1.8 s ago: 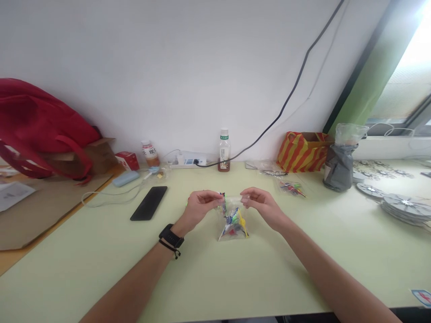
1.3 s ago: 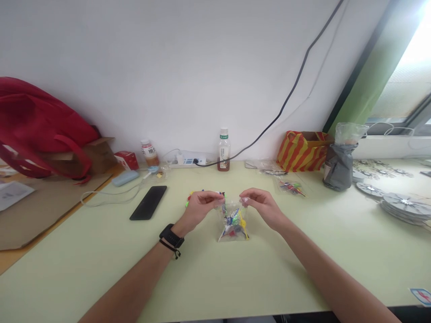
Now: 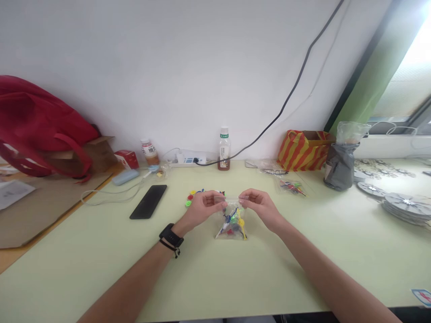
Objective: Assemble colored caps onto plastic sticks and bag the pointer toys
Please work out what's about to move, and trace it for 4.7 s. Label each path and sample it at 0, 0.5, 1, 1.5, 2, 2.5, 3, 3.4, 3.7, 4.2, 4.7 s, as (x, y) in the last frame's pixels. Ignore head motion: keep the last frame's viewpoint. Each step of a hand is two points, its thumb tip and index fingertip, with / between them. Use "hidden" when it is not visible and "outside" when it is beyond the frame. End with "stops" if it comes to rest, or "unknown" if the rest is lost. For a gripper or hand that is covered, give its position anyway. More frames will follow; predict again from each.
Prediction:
clear bag of colorful pointer toys: (232, 222) (230, 221) (231, 218) (230, 218) (229, 215) (229, 216) (230, 219) (229, 222) (232, 224) (257, 240) (297, 206)
left hand: (227, 205)/(226, 199) (224, 200)/(223, 198) (219, 197)/(223, 197) (224, 201)/(223, 199) (221, 201)/(223, 198) (223, 201)/(224, 200) (226, 204)/(228, 202) (229, 206)/(228, 209) (230, 208)/(225, 212) (241, 223)/(228, 226) (243, 230)/(233, 236)
right hand: (239, 201)/(240, 200) (241, 201)/(240, 198) (245, 198)/(242, 198) (240, 200)/(238, 199) (243, 200)/(239, 201) (240, 201)/(237, 200) (239, 204)/(237, 205) (237, 207)/(239, 210) (241, 209)/(249, 215) (269, 221)/(276, 228) (292, 220)/(294, 225)

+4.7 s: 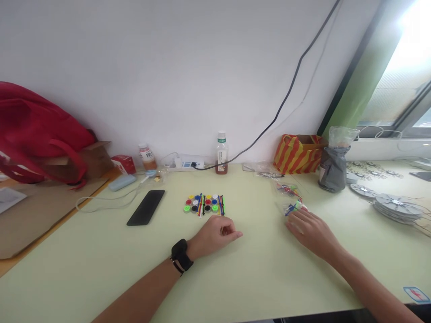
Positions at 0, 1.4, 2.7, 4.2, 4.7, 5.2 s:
green round cap: (215, 208) (215, 207) (228, 212) (229, 224) (233, 227) (229, 222)
green plastic pointer stick: hidden hidden (251, 205) (236, 221) (233, 229) (231, 229)
left hand: (242, 234)/(232, 240) (214, 210)/(216, 206) (234, 221)/(231, 211) (231, 228)/(234, 224) (233, 232)/(234, 229) (230, 224)/(227, 219)
right hand: (289, 223)/(291, 227) (235, 213)/(229, 213) (248, 209)/(246, 211) (238, 221)/(237, 220) (239, 218)/(237, 216) (241, 223)/(240, 201)

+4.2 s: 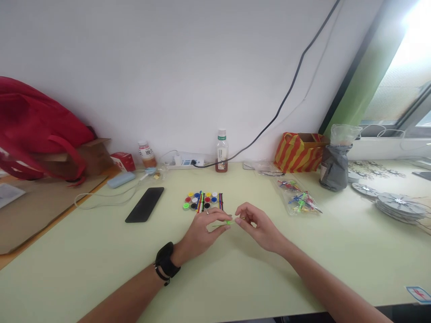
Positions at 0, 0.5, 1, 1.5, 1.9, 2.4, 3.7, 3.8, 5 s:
green round cap: (228, 222) (232, 225) (228, 220) (231, 223) (231, 225) (263, 186) hidden hidden (254, 208)
green plastic pointer stick: (235, 219) (232, 227) (231, 227) (233, 228) (234, 228) (263, 183) hidden hidden (251, 205)
black plastic pointer stick: (222, 201) (222, 201) (222, 201) (222, 201) (222, 201) (222, 201) (232, 210) (231, 214) (230, 224)
left hand: (230, 226)/(233, 221) (232, 230)/(233, 227) (229, 222)/(226, 217) (232, 229)/(228, 223) (235, 235)/(230, 229) (209, 211)/(213, 207) (226, 223)/(231, 222) (225, 222)/(230, 219) (226, 225)/(233, 222)
right hand: (237, 219)/(237, 218) (238, 216)/(237, 214) (241, 221)/(240, 198) (234, 225)/(238, 228) (232, 226)/(234, 227) (264, 194)/(262, 194) (239, 218)/(229, 212) (239, 218)/(230, 215) (241, 227)/(238, 224)

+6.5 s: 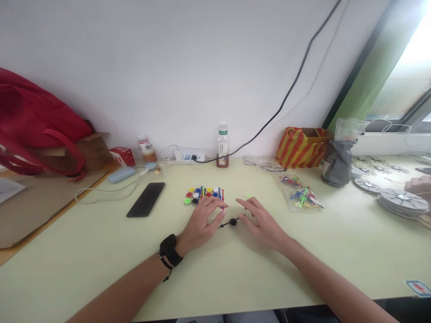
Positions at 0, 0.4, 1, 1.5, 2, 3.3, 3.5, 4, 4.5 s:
black round cap: (233, 222) (245, 245) (235, 215) (231, 214) (231, 212) hidden hidden (261, 199) (261, 199)
black plastic pointer stick: (230, 223) (249, 249) (231, 221) (232, 215) (234, 213) (246, 215) (253, 205) (260, 196) (263, 198)
red round cap: (209, 194) (209, 194) (209, 194) (209, 194) (209, 194) hidden hidden (219, 211) (225, 213)
left hand: (223, 211)/(228, 209) (223, 210)/(228, 209) (234, 217)/(237, 210) (230, 214)/(231, 210) (229, 215)/(231, 208) (210, 203)/(214, 196) (212, 206)/(216, 200) (219, 212)/(224, 212) (224, 213)/(228, 202)
right hand: (242, 213)/(241, 218) (236, 234)/(239, 228) (240, 208)/(234, 207) (242, 210)/(236, 205) (243, 209)/(255, 229) (252, 220)/(253, 221) (259, 210)/(258, 212) (265, 201)/(264, 202) (232, 206)/(225, 204)

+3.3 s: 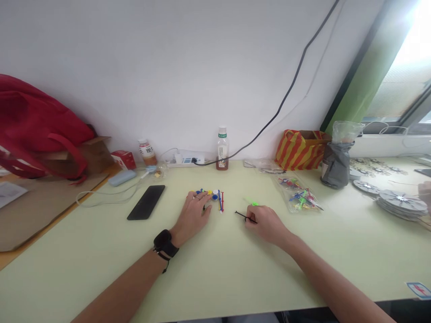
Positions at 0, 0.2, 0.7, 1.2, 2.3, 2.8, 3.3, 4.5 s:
black plastic pointer stick: (246, 217) (253, 207) (260, 198) stops
red round cap: hidden hidden (219, 212) (225, 215) (226, 214) (226, 218) (227, 211) (223, 209)
red plastic pointer stick: (223, 201) (223, 201) (223, 201) (223, 201) (248, 200) (238, 199) (240, 204) (225, 233)
left hand: (210, 205)/(214, 198) (212, 208)/(216, 202) (220, 214)/(224, 214) (224, 215)/(228, 204) (207, 202)/(210, 195) (227, 221)/(229, 220) (230, 217)/(230, 210) (226, 213)/(227, 209)
right hand: (253, 222)/(253, 223) (259, 212)/(258, 214) (265, 203)/(264, 204) (232, 208)/(225, 206) (247, 202)/(246, 205) (244, 204)/(244, 204) (240, 205)/(238, 209) (234, 229)/(230, 229)

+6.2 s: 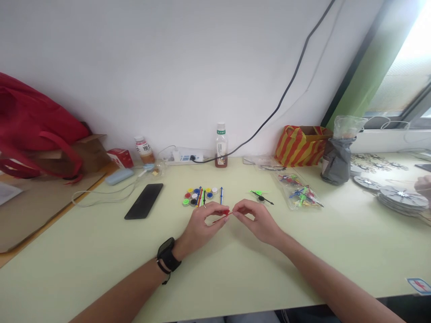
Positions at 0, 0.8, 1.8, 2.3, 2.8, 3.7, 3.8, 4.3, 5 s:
right hand: (234, 213)/(233, 216) (236, 207)/(237, 209) (235, 214)/(239, 216) (238, 213)/(235, 194) (234, 213)/(235, 213) (239, 215)/(232, 208) (239, 217)/(231, 202) (235, 214)/(233, 212) (236, 218)/(242, 229)

